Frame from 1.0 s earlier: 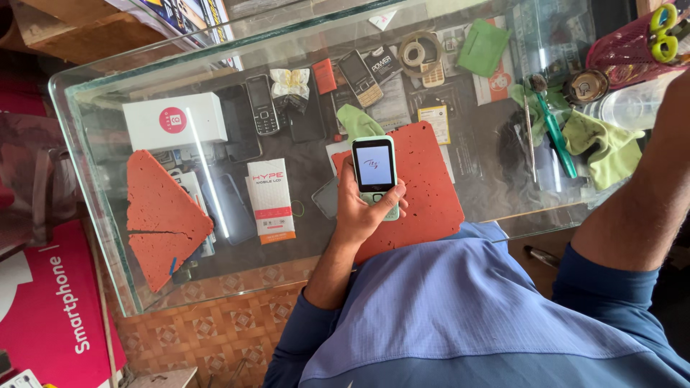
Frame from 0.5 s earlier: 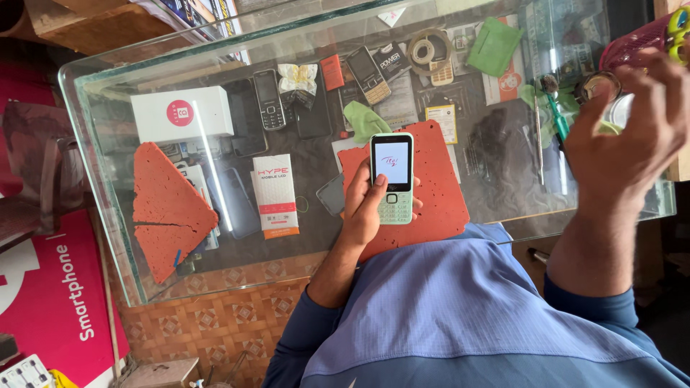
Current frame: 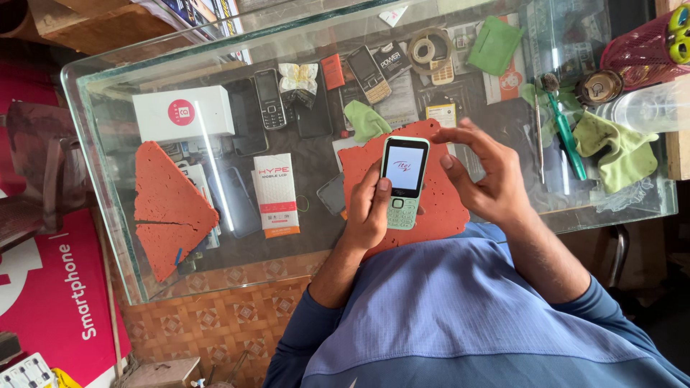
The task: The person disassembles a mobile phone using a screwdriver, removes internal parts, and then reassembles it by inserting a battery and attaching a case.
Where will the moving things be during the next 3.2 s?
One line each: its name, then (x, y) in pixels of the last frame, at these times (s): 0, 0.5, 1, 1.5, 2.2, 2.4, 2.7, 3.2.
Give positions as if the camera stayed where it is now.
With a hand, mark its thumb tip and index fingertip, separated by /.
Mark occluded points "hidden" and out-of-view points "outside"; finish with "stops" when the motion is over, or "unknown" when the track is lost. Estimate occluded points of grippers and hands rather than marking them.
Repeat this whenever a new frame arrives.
mint green keypad phone: (403, 182) (402, 189) (397, 178) (363, 173) (371, 171) (377, 166) (378, 168) (394, 170)
left hand: (386, 178)/(402, 151) (410, 199)/(406, 160) (407, 189)/(395, 150) (342, 161)/(360, 151) (345, 153)/(357, 137) (321, 151)/(364, 129) (326, 144)/(366, 127) (405, 183)/(397, 146)
right hand: (446, 158)/(443, 136) (422, 193)/(410, 135) (425, 180)/(413, 130) (413, 195)/(413, 183) (395, 217)/(393, 186) (396, 210)/(395, 191) (393, 216)/(397, 198) (517, 129)/(534, 129)

